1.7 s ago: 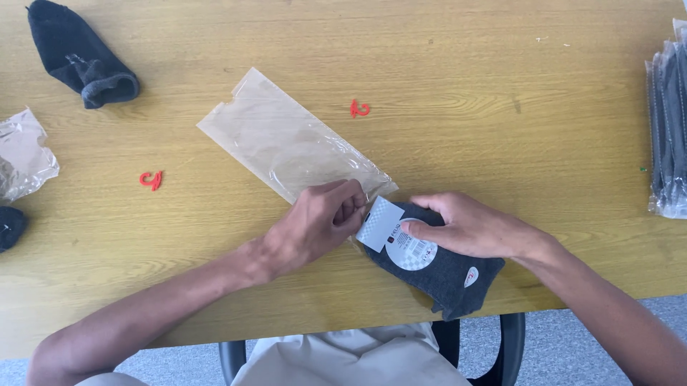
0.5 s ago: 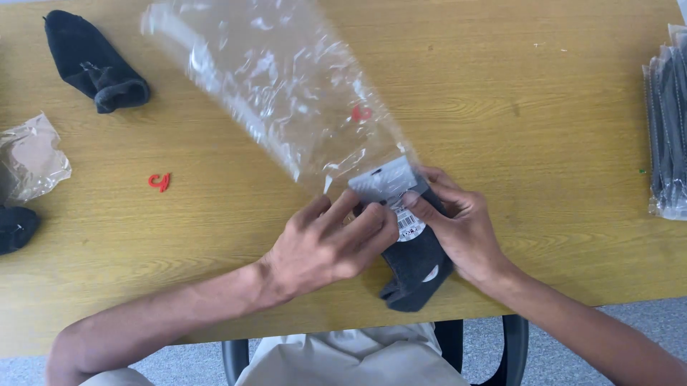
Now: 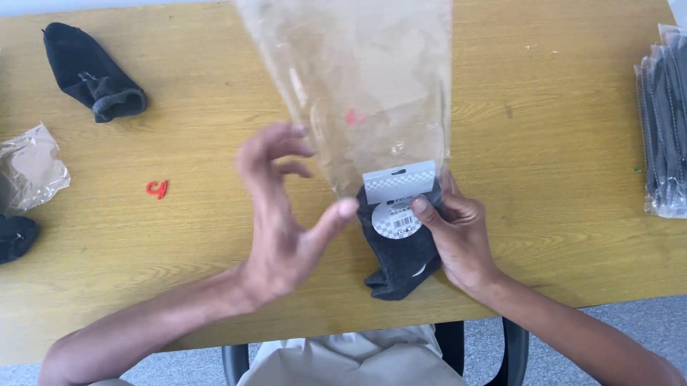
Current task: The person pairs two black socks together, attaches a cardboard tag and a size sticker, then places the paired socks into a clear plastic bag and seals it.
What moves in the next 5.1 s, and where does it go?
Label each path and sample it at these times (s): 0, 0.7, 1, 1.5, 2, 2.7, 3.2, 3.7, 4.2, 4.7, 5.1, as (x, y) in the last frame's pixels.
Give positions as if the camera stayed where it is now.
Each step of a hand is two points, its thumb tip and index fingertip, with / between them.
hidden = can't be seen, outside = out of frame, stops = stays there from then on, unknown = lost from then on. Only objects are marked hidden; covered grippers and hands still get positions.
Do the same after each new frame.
pair of black socks with cardboard tag: (403, 236) (393, 219) (396, 210) (390, 239) (396, 224) (385, 210) (391, 231) (380, 223) (379, 226) (385, 227) (428, 214)
clear plastic bag: (363, 91) (318, 96) (336, 93) (314, 103) (327, 90) (263, 107) (226, 126) (244, 114) (237, 123) (265, 196) (356, 216)
left hand: (355, 200)/(288, 132) (381, 202)/(371, 183) (403, 229)/(369, 154) (361, 257)/(409, 124) (399, 206)/(429, 199) (383, 227)/(373, 92) (386, 253)/(355, 114) (371, 231)/(370, 123) (391, 249)/(384, 145) (404, 284)/(406, 204) outside
right hand: (414, 203)/(407, 190) (395, 214)/(400, 221) (405, 208)/(407, 204) (395, 241)/(395, 214) (423, 241)/(398, 216) (408, 221)/(398, 215) (409, 230)/(403, 219) (403, 227)/(388, 211) (407, 241)/(381, 211) (413, 242)/(400, 206) (449, 223)/(422, 190)

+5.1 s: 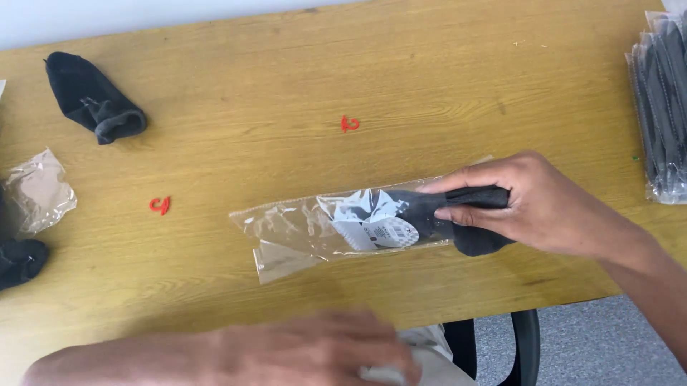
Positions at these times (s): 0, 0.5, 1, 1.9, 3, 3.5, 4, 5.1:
pair of black socks with cardboard tag: (424, 217) (406, 229) (402, 206) (398, 205) (439, 196) (404, 199) (443, 158) (410, 129)
clear plastic bag: (354, 222) (355, 267) (358, 272) (378, 270) (337, 223) (407, 100) (440, 72) (412, 109)
left hand: outside (387, 258)/(377, 247) (375, 253)/(369, 246) (347, 176)/(373, 198) (377, 164)/(374, 175) (340, 98)/(363, 104) (406, 147)/(445, 172) (345, 104)/(345, 96)
right hand: (445, 225)/(418, 194) (437, 192)/(403, 171) (454, 182)/(435, 99) (442, 172)/(439, 147) (428, 188)/(435, 127) (628, 122)/(494, 112) (571, 37)/(514, 40) (493, 78)/outside

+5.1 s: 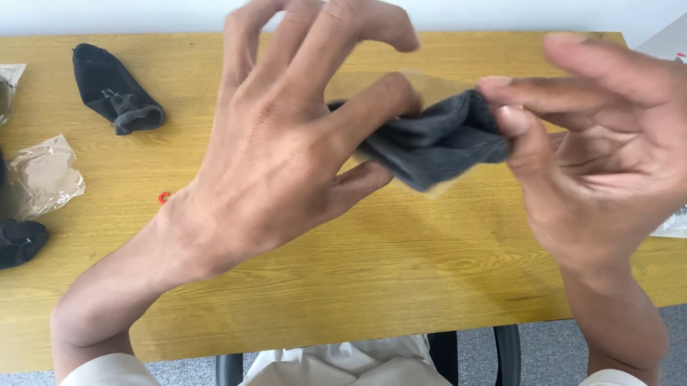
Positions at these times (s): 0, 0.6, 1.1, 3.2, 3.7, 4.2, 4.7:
pair of black socks with cardboard tag: (435, 139) (410, 143) (433, 158) hidden (363, 88) (364, 190) (320, 245)
clear plastic bag: (438, 123) (426, 172) (436, 177) hidden (360, 88) (356, 197) (313, 252)
left hand: (382, 114)/(389, 107) (438, 137)/(393, 124) (404, 156)/(403, 123) (423, 193)/(419, 55) (365, 109)/(374, 104) (371, 364)/(393, 376) (349, 200)/(329, 159)
right hand: (504, 105)/(565, 43) (461, 129)/(515, 91) (516, 106)/(559, 71) unknown

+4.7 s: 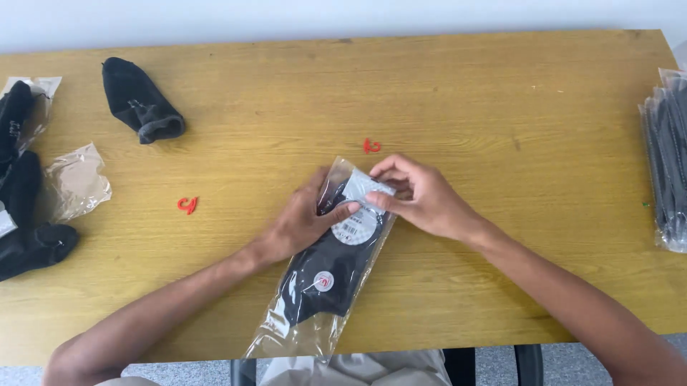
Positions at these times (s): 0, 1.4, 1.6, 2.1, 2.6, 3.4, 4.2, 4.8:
pair of black socks with cardboard tag: (333, 255) (328, 252) (326, 240) (322, 229) (323, 229) (326, 230) (324, 232) (333, 251)
clear plastic bag: (325, 263) (322, 266) (323, 260) (322, 248) (323, 247) (326, 248) (323, 249) (330, 266)
small red plastic hook: (371, 146) (372, 159) (373, 159) (376, 159) (379, 153) hidden hidden (409, 209)
left hand: (362, 211)/(344, 168) (349, 210)/(343, 197) (335, 192)/(330, 187) (324, 177)/(316, 174) (325, 177)/(316, 174) (324, 181)/(316, 180) (324, 183)/(319, 179) (350, 203)/(340, 192)
right hand: (367, 199)/(369, 176) (373, 165)/(377, 159) (382, 172)/(385, 163) (376, 170)/(380, 143) (381, 159)/(387, 154) (409, 228)/(402, 212) (454, 361)/(445, 354) (392, 208)/(385, 206)

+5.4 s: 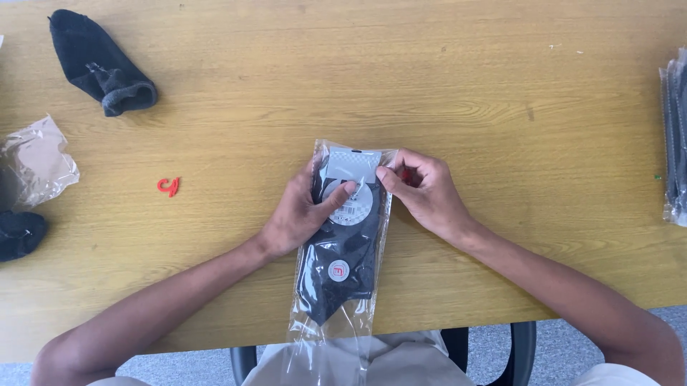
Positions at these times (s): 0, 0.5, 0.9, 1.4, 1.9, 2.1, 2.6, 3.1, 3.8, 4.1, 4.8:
pair of black socks with cardboard tag: (342, 238) (339, 238) (339, 239) (334, 252) (332, 256) (330, 257) (327, 260) (328, 259) (331, 254) (337, 246) (322, 145)
clear plastic bag: (340, 255) (336, 254) (336, 254) (327, 266) (321, 269) (319, 268) (314, 270) (319, 269) (324, 267) (331, 256) (326, 163)
small red plastic hook: (405, 175) (413, 159) (420, 147) (406, 159) (390, 191) (393, 194) (388, 197) (385, 192) (384, 185) (395, 177) (294, 53)
left hand: (359, 184)/(353, 176) (352, 194)/(345, 187) (357, 194)/(346, 185) (366, 216)/(357, 203) (367, 222)/(364, 201) (361, 225)/(361, 205) (367, 224)/(368, 204) (371, 220)/(367, 208) (369, 216)/(366, 201) (371, 217)/(371, 190) (327, 134)/(305, 115)
right hand: (378, 170)/(389, 188) (429, 138)/(405, 126) (414, 148)/(414, 139) (406, 170)/(405, 148) (396, 190)/(388, 180) (397, 190)/(388, 180) (389, 193)/(385, 183) (388, 189)/(386, 177) (388, 180)/(387, 170) (394, 171)/(393, 162) (413, 157)/(397, 146)

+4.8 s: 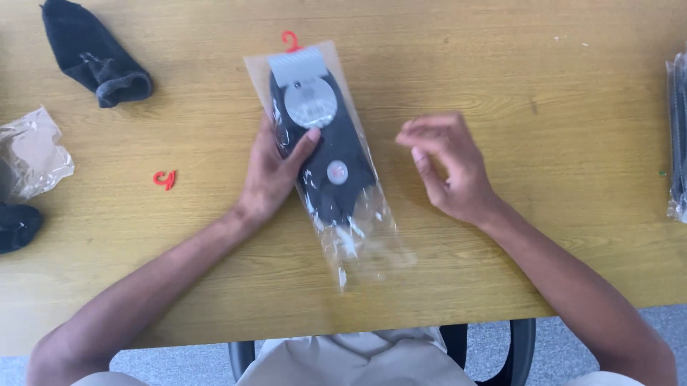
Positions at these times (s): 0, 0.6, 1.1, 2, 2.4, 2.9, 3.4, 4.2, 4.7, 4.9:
clear plastic bag: (325, 155) (327, 147) (321, 133) (329, 144) (329, 146) (325, 144) stops
small red plastic hook: (291, 42) (296, 42) (293, 41) (295, 59) (296, 59) (281, 64) stops
left hand: (325, 125)/(304, 107) (326, 274)/(348, 253) (334, 243)/(327, 243) (335, 227)/(331, 212) (333, 223)/(338, 198) (345, 231)/(351, 207) (348, 240)/(355, 213) (344, 235)/(344, 180) (339, 229)/(349, 203) (339, 230)/(345, 202)
right hand: (414, 148)/(397, 138) (401, 216)/(378, 214) (388, 237)/(393, 233) (381, 190)/(388, 188) (378, 187)/(388, 189) (383, 184)/(374, 170) (369, 204)/(356, 188) (371, 186)/(375, 182) (362, 183)/(370, 180) (363, 183)/(368, 174)

